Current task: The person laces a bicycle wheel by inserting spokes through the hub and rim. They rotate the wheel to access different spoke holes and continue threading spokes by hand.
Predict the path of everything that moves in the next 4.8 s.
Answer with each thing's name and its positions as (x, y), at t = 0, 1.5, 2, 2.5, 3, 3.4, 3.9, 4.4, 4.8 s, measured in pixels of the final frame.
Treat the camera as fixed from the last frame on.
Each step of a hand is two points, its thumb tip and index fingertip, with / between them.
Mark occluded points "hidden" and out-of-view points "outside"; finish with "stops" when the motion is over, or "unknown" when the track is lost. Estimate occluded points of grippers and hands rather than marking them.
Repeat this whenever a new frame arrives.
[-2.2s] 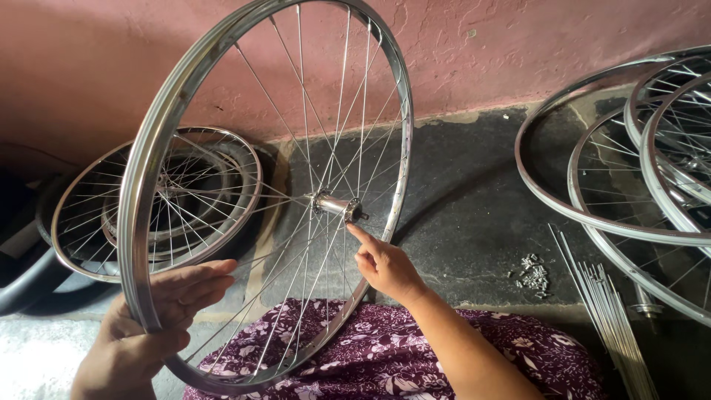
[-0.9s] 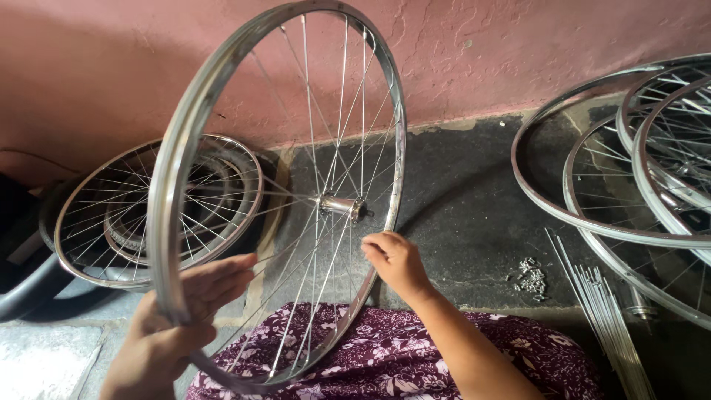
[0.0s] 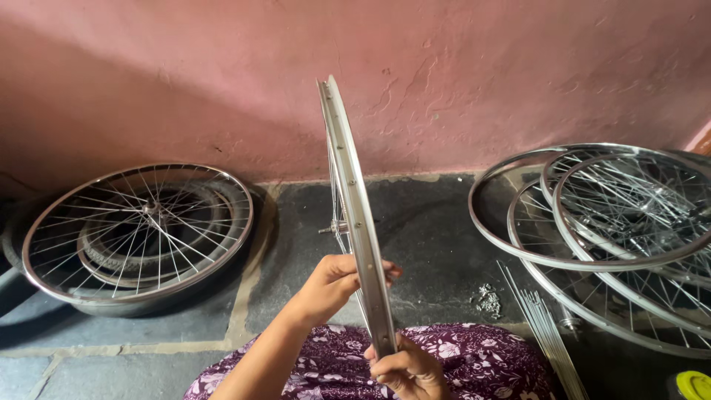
partly laced silver bicycle wheel: (353, 226) (346, 274) (344, 281) (319, 278) (326, 259) (349, 250) (381, 241) (395, 234) (388, 233)
left hand: (374, 275)/(391, 268) (378, 320)/(383, 317) (366, 303)/(372, 306) (266, 293)/(278, 281) (250, 330)/(256, 295) (254, 318)/(265, 287) (290, 290)/(303, 264) (350, 165)/(359, 150) (342, 159)/(353, 154)
right hand: (377, 380)/(375, 371) outside outside outside outside (332, 364)/(327, 367) (400, 321)/(396, 323) (402, 320)/(400, 318) (402, 285)/(400, 285)

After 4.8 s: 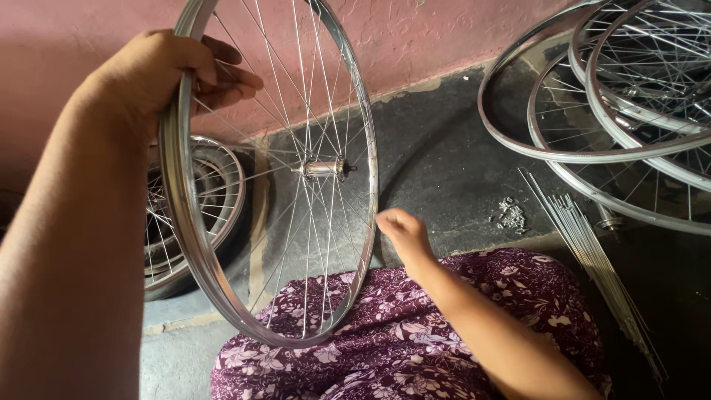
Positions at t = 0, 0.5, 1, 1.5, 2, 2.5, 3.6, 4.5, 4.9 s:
partly laced silver bicycle wheel: (319, 169) (304, 170) (291, 167) (281, 164) (285, 163) (296, 162) (317, 163) (287, 165) (290, 166)
thin steel spoke: hidden hidden hidden hidden (357, 199) (348, 259) (321, 246) hidden hidden
left hand: (203, 74)/(231, 62) (193, 78)/(228, 76) (189, 80)/(229, 67) (191, 41)/(185, 35) (183, 26)/(171, 33) (174, 7)/(160, 1) (181, 174)/(148, 144) (163, 180)/(150, 151) (174, 200)/(151, 170)
right hand: (379, 222)/(377, 222) (332, 182)/(336, 177) (313, 176)/(315, 166) (297, 166)/(296, 162) (331, 187)/(330, 183) (339, 221)/(335, 213) (322, 223)/(321, 214) (305, 181)/(303, 181) (304, 176)/(308, 180)

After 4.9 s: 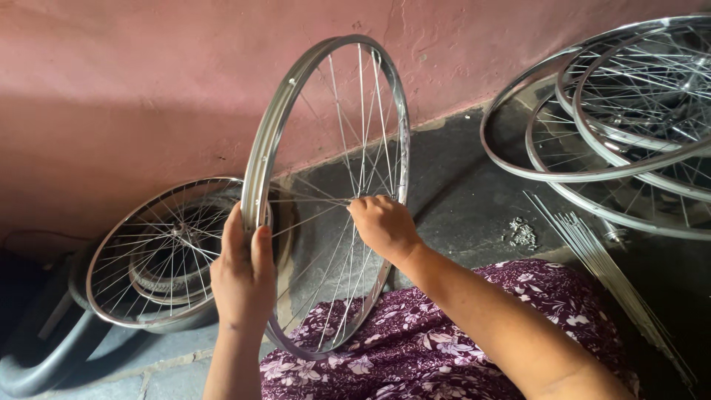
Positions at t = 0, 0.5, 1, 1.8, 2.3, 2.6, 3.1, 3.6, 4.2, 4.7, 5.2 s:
partly laced silver bicycle wheel: (358, 198) (346, 204) (351, 200) (380, 208) (393, 180) (373, 172) (370, 174) (373, 174) stops
left hand: (263, 230)/(241, 205) (257, 243)/(237, 218) (278, 295)/(252, 273) (292, 249)/(303, 234) (279, 203)/(279, 194) (262, 194)/(255, 191) (252, 204)/(240, 208) (253, 210)/(245, 210) (258, 209)/(250, 213) (259, 208)/(249, 211) (252, 213)/(239, 216)
right hand: (357, 208)/(360, 212) (342, 211)/(339, 215) (346, 206)/(344, 210) (394, 201)/(392, 194) (413, 230)/(411, 226) (397, 222)/(394, 209) (387, 218)/(381, 195) (387, 218)/(382, 194) (383, 219)/(377, 192) (379, 221)/(377, 191) (378, 223)/(378, 188)

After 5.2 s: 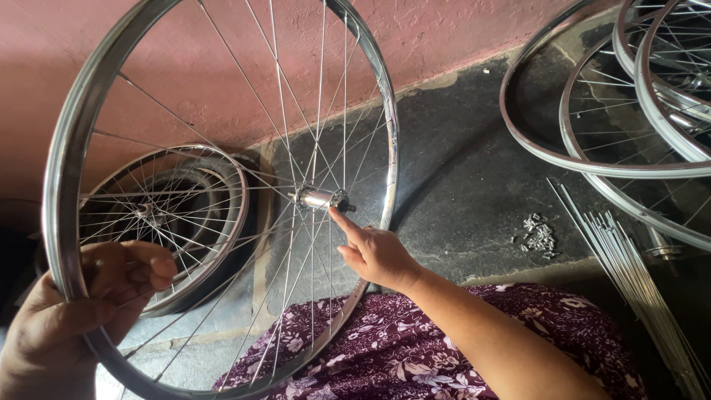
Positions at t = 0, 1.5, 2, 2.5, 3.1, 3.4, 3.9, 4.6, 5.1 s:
partly laced silver bicycle wheel: (314, 198) hidden hidden (239, 232) (196, 246) (196, 244) (199, 243) (203, 223) (217, 232)
right hand: (341, 248)/(337, 208) outside unknown

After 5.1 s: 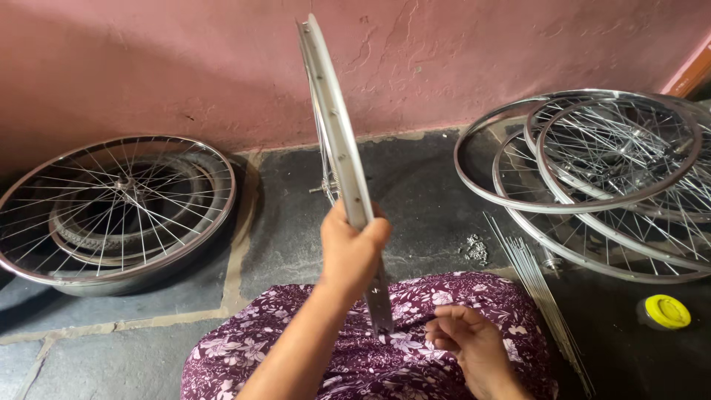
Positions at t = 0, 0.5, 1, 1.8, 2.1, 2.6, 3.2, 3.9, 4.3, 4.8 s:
partly laced silver bicycle wheel: (344, 183) (341, 176) (342, 178) (355, 174) stops
left hand: (380, 224)/(377, 218) (394, 228)/(393, 214) (382, 215)/(387, 217) (397, 205)/(403, 202) (396, 202)/(403, 199) (397, 206)/(403, 198) (397, 203)/(404, 199) (400, 205)/(407, 199) stops
right hand: (448, 322)/(438, 319) (384, 302)/(387, 294) (395, 303)/(398, 298) (449, 239)/(446, 227) (428, 196)/(435, 181) (412, 205)/(411, 193) (411, 212)/(411, 195) (413, 209)/(410, 194) (411, 206)/(413, 197) (414, 220)/(414, 203)

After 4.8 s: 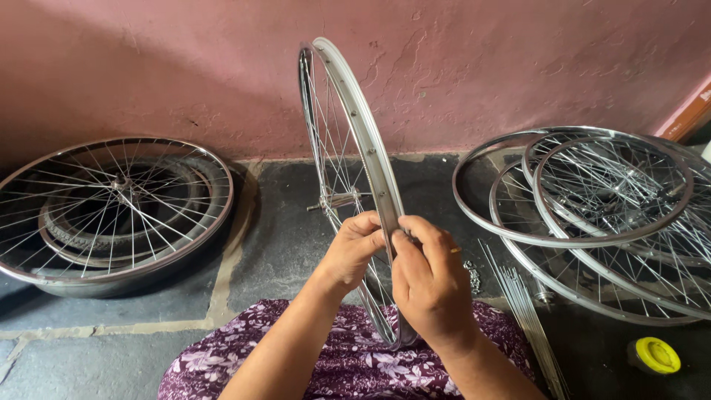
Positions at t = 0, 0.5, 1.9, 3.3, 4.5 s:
partly laced silver bicycle wheel: (345, 199) (345, 200) (363, 183) (359, 185) (362, 180)
left hand: (388, 235)/(396, 227) (391, 246)/(406, 241) (393, 255)/(400, 252) (403, 245)/(416, 245) (415, 266)/(382, 210)
right hand: (398, 249)/(398, 233) (405, 264)/(399, 250) (392, 303)/(408, 262) (427, 232)/(418, 215) (410, 238)/(406, 221)

